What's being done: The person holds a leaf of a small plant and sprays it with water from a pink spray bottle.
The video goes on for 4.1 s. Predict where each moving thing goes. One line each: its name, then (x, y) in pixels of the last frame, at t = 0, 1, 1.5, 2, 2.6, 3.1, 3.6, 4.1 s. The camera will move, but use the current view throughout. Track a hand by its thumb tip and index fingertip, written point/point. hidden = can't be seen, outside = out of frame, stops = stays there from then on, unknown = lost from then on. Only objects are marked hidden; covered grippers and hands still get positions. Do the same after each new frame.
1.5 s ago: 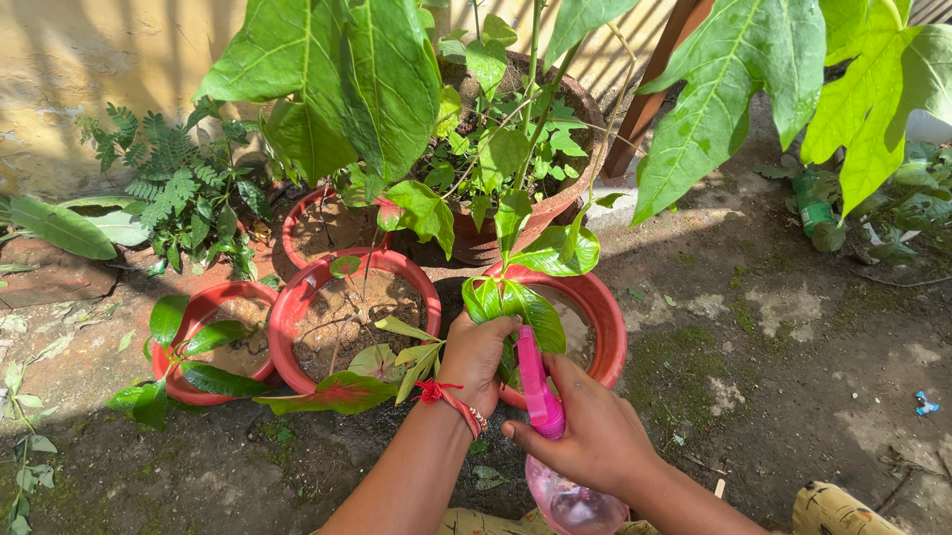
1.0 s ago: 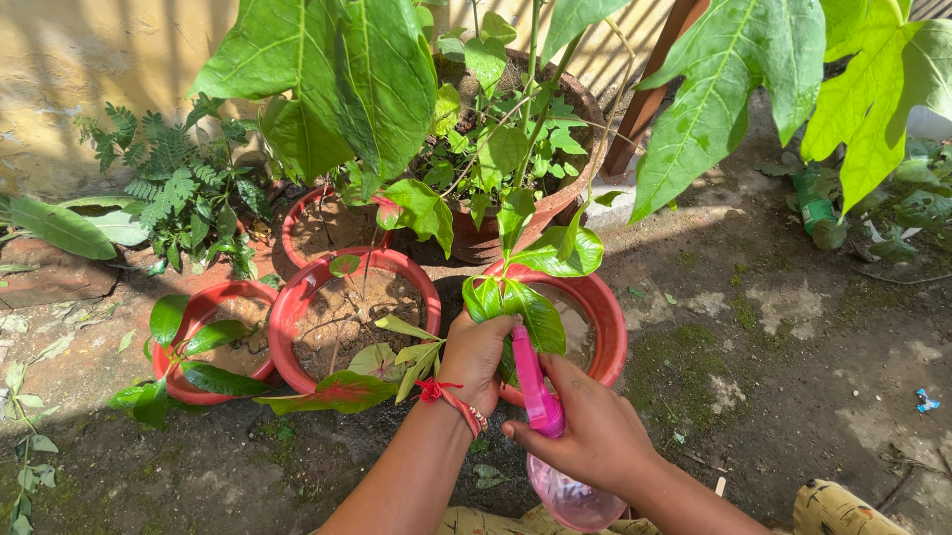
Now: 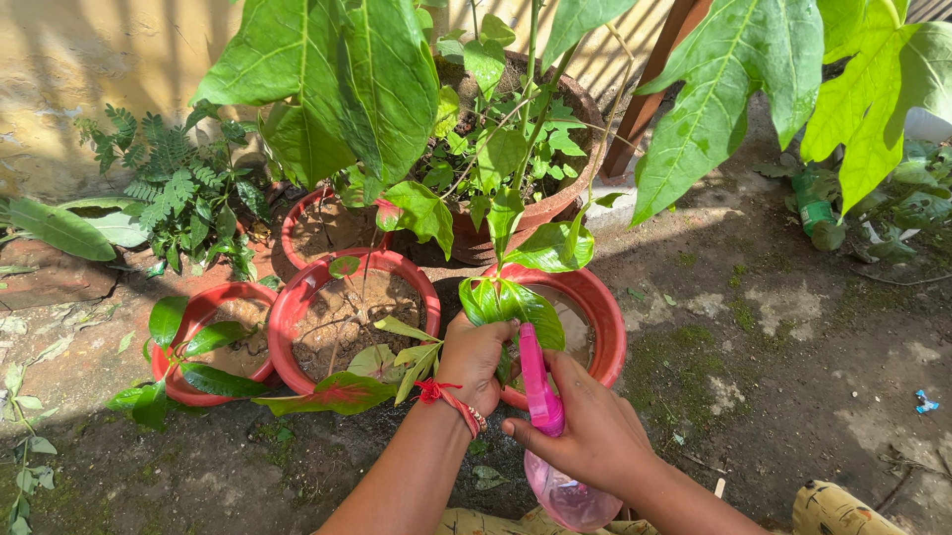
left hand: (515, 324)/(512, 300) (522, 326)/(519, 299) (518, 309)/(516, 296) (517, 327)/(516, 298) (519, 292)/(524, 286) (484, 279)/(516, 277) (516, 304)/(515, 286) (507, 304)/(509, 284)

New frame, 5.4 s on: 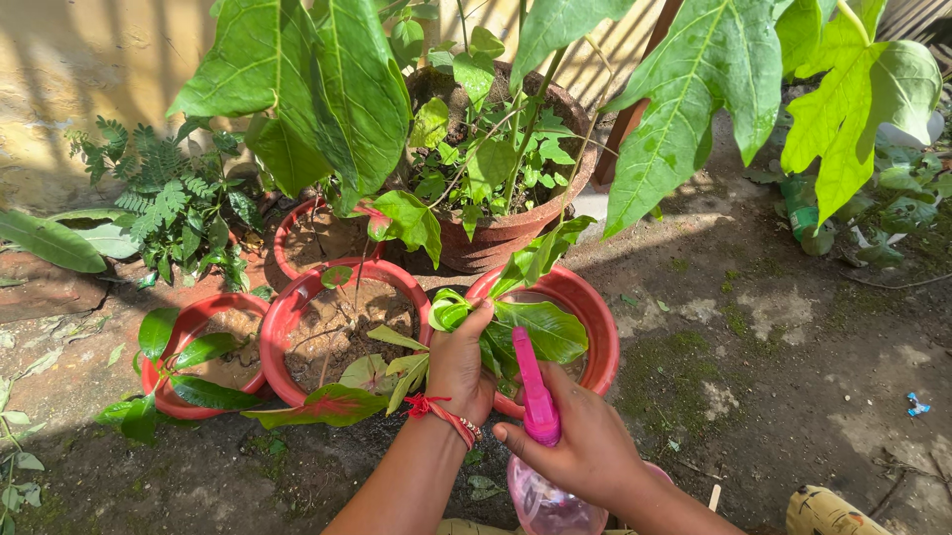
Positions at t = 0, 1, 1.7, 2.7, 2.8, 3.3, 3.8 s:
small plant with glossy green leaves: (498, 303) (499, 294) (498, 292) (493, 289) stops
left hand: (486, 304)/(490, 294) (508, 316)/(503, 283) (509, 331)/(508, 285) (505, 326)/(493, 284) (513, 323)/(500, 288) (512, 320)/(496, 277) (479, 293)/(483, 269)

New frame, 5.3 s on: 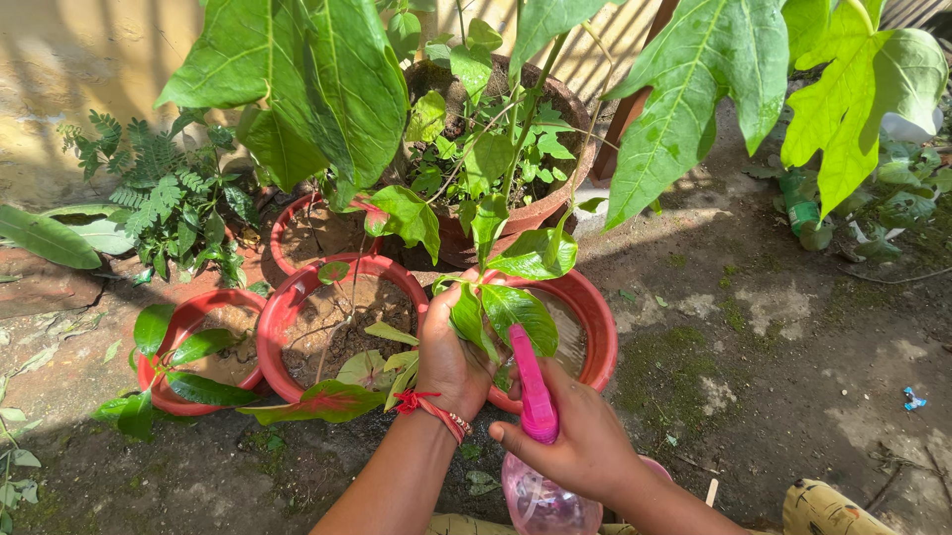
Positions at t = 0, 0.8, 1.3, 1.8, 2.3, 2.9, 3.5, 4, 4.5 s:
pink spray bottle: (541, 447) (540, 446) (530, 463) (536, 451) (539, 450) (537, 453) (536, 454) (530, 462) (535, 454)
left hand: (457, 284)/(482, 269) (467, 293)/(497, 280) (477, 293)/(480, 265) (486, 296)/(495, 270) (486, 292)/(482, 283) (475, 287)/(492, 273) (469, 299)/(492, 271) (477, 292)/(478, 266) (478, 299)/(484, 263)
right hand: (495, 433)/(519, 370) (492, 434)/(523, 353) (482, 465)/(500, 382) (486, 440)/(518, 371) (491, 436)/(509, 368) (487, 443)/(509, 376) (485, 448)/(506, 388) (480, 461)/(502, 374) (486, 445)/(510, 370)

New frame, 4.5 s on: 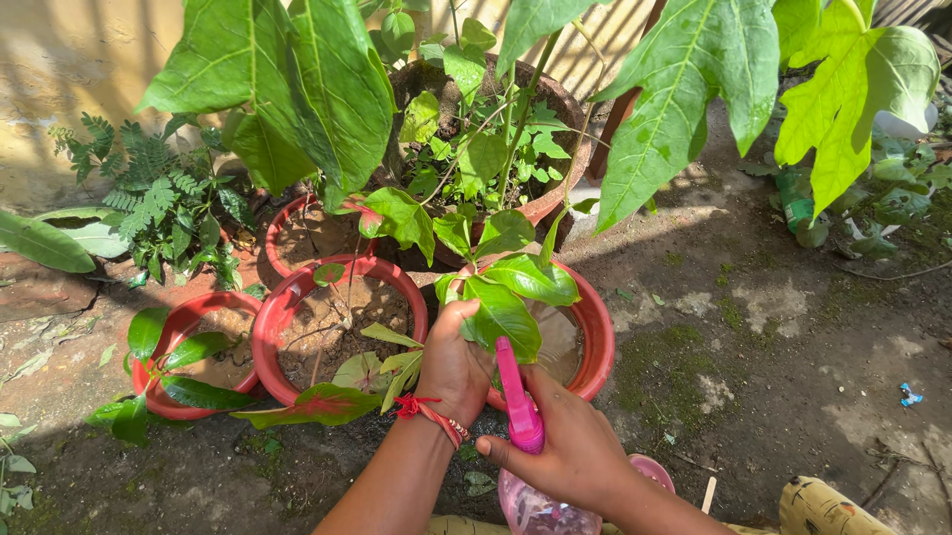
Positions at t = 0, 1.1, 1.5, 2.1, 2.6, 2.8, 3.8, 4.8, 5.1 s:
pink spray bottle: (531, 455) (538, 447) (530, 464) (544, 431) (541, 439) (539, 440) (533, 444) stops
small plant with glossy green leaves: (488, 278) (556, 323) (559, 345) (527, 299) (523, 302) (514, 297) (481, 278) (487, 283) (474, 280)
left hand: (473, 299)/(480, 263) (501, 298)/(515, 300) (516, 318)/(554, 327) (498, 307)/(520, 307) (496, 311)/(521, 303) (487, 303)/(509, 292) (467, 282)/(473, 269) (484, 299)/(486, 279) (489, 299)/(467, 266)
right hand: (482, 446)/(506, 370) (490, 441)/(513, 364) (486, 467)/(501, 389) (492, 416)/(518, 347) (489, 430)/(514, 354) (488, 429)/(515, 364) (482, 430)/(515, 383) (478, 432)/(514, 355) (481, 430)/(516, 385)

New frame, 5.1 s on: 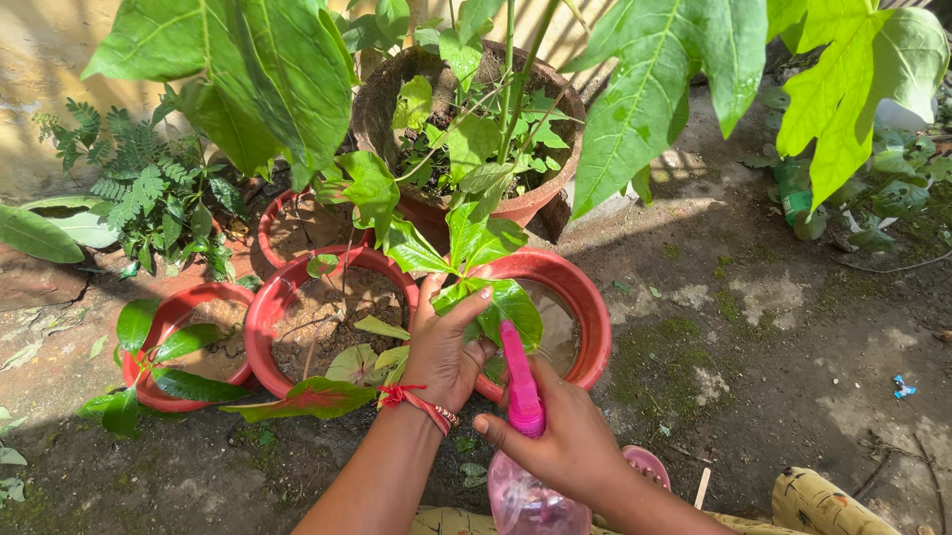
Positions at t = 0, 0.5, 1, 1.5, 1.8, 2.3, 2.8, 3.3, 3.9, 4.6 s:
small plant with glossy green leaves: (470, 275) (466, 276) (471, 276) (482, 280) (485, 280) (487, 280) stops
left hand: (485, 294)/(464, 261) (486, 300)/(455, 259) (450, 275)/(467, 260) (465, 295)/(480, 283) (466, 296)/(484, 279) (467, 295)/(483, 282) (463, 290)/(485, 283) (462, 290)/(495, 291) (457, 289)/(485, 292) (461, 289)/(498, 292)
right hand: (477, 426)/(513, 380) (468, 446)/(496, 371) (470, 452)/(493, 385) (479, 421)/(515, 352) (477, 423)/(508, 358) (475, 434)/(497, 377) (472, 432)/(497, 370) (471, 427)/(497, 371) (487, 408)/(515, 354) (476, 429)/(501, 377)

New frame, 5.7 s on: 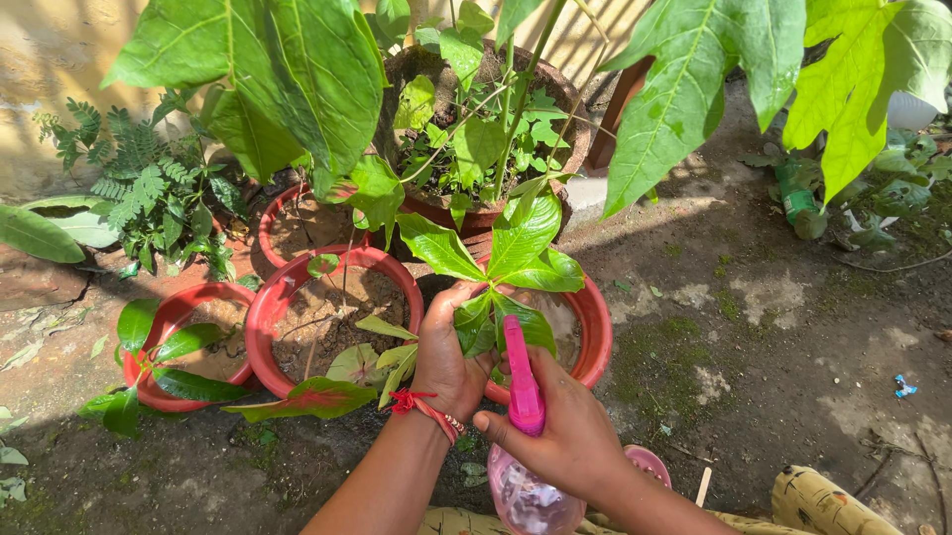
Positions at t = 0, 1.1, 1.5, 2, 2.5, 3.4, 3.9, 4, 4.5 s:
small plant with glossy green leaves: (494, 279) (487, 266) (484, 269) (483, 270) (486, 270) (489, 295) (498, 288) (507, 291) (516, 299)
left hand: (467, 282)/(493, 282) (490, 285)/(488, 271) (491, 285)/(487, 274) (488, 283)/(488, 272) (486, 278)/(490, 277) (491, 283)/(493, 270) (495, 288)/(489, 272) (497, 287)/(488, 274) (494, 296)/(499, 283)

